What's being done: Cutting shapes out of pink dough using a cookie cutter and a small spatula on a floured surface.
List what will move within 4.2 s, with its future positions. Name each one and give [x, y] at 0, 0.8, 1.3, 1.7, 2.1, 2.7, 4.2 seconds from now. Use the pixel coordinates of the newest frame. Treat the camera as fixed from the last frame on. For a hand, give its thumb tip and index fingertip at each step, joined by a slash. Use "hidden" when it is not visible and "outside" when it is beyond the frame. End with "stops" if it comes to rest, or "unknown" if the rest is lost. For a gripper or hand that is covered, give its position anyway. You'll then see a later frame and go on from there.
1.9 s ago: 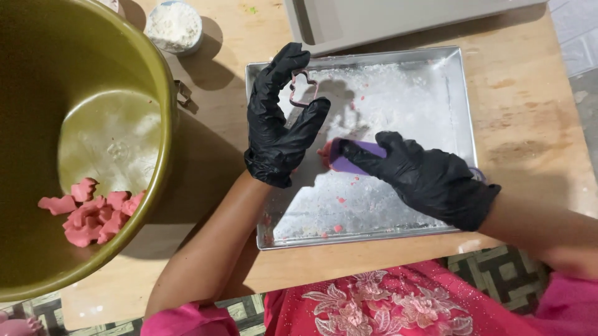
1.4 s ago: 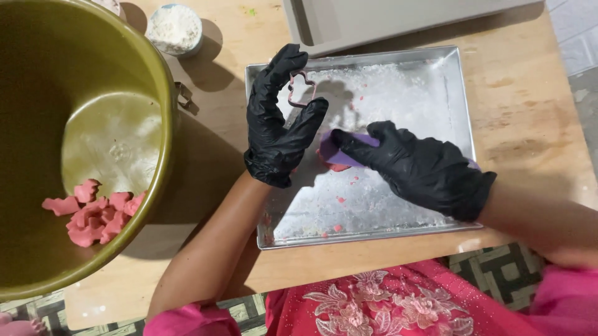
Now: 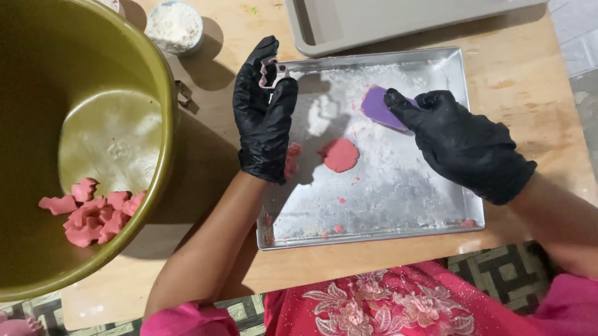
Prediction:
purple spatula: [404, 118] [372, 159] [370, 163] [365, 159] [376, 160] [385, 154] [363, 189]
small metal cookie cutter: [274, 74] [279, 75] [280, 76] [280, 77] [279, 78] [278, 74] [343, 119]
left hand: [288, 80]/[273, 55] [293, 79]/[275, 49] [295, 81]/[278, 51] [294, 82]/[277, 52] [292, 82]/[278, 51] [291, 79]/[277, 49] [355, 129]/[347, 72]
right hand: [420, 135]/[393, 97] [392, 155]/[340, 142] [383, 166]/[344, 154] [390, 157]/[336, 150] [395, 167]/[352, 152] [403, 172]/[360, 138] [354, 117]/[348, 65]

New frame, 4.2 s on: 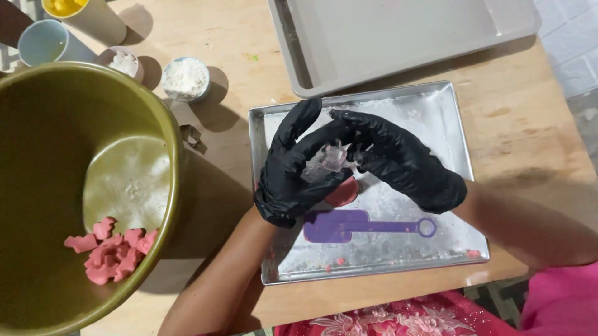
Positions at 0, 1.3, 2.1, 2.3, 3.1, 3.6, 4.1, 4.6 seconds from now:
purple spatula: [363, 226] [363, 226] [363, 226] [363, 226] [361, 225] [351, 220] [352, 213] [379, 187]
small metal cookie cutter: [336, 157] [335, 186] [330, 185] [334, 185] [341, 185] stops
left hand: [348, 166]/[337, 116] [289, 143]/[293, 104] [291, 142]/[294, 107] [305, 167]/[304, 125] [327, 252]/[299, 202] [325, 240]/[306, 199] [329, 236]/[304, 197] [348, 227]/[346, 182]
right hand: [345, 156]/[338, 109] [333, 186]/[324, 174] [335, 193]/[316, 172] [354, 200]/[337, 181] [376, 228]/[362, 217] [369, 235]/[352, 211] [380, 218]/[356, 202] [394, 193]/[365, 178]

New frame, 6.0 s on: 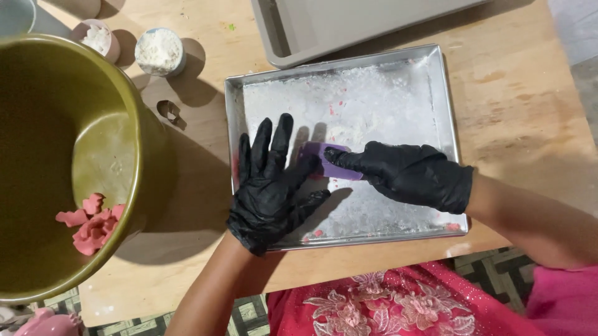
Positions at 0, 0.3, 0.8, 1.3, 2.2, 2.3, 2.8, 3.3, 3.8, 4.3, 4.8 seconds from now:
purple spatula: [355, 165] [348, 210] stops
flat round piece of pink dough: [319, 166] [319, 166] [319, 166] [319, 166] [319, 166] [319, 166] [319, 166] [319, 166] [319, 166] [303, 165] [298, 166]
left hand: [328, 179]/[329, 152] [293, 189]/[288, 160] [273, 174]/[260, 143] [257, 167]/[241, 135] [246, 162]/[240, 129] [247, 162]/[243, 130] [250, 164]/[241, 133] [258, 165]/[245, 136] [253, 164]/[239, 134] [251, 165]/[239, 136] [247, 163]/[235, 134]
right hand: [371, 182]/[340, 161] [364, 207]/[338, 198] [331, 153]/[307, 131] [323, 163]/[289, 140] [323, 151]/[300, 133] [330, 153]/[301, 138] [330, 148]/[295, 138] [318, 154]/[294, 142] [314, 136]/[288, 128] [296, 163]/[275, 153] [307, 163]/[269, 149]

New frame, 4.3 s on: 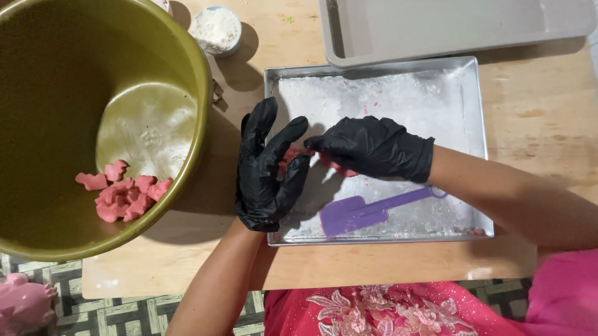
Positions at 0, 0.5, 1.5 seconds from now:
right hand: [333, 161]/[316, 148] [346, 163]/[314, 142] [382, 159]/[358, 127]

